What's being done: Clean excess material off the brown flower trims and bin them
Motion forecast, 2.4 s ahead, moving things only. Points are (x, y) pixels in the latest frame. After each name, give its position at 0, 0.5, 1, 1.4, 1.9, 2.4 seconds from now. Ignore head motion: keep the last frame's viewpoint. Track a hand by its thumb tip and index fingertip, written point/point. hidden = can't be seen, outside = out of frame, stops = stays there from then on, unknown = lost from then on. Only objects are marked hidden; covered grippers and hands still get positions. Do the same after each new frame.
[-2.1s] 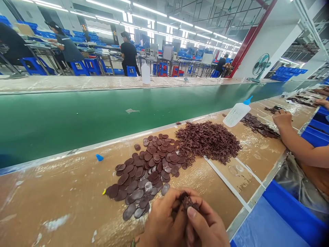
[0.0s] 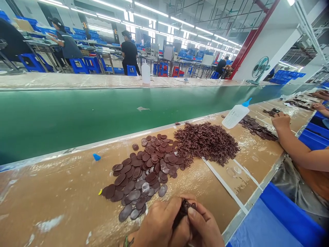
left hand: (185, 218)/(190, 208) (181, 216)/(184, 213) (182, 220)/(186, 214) (182, 220)/(186, 213) (182, 219)/(185, 208) (183, 220)/(187, 202)
right hand: (188, 209)/(183, 205) (189, 211)/(186, 214) (191, 213)/(188, 213) (190, 211)/(183, 202) (189, 209)/(184, 203) (192, 213)/(185, 200)

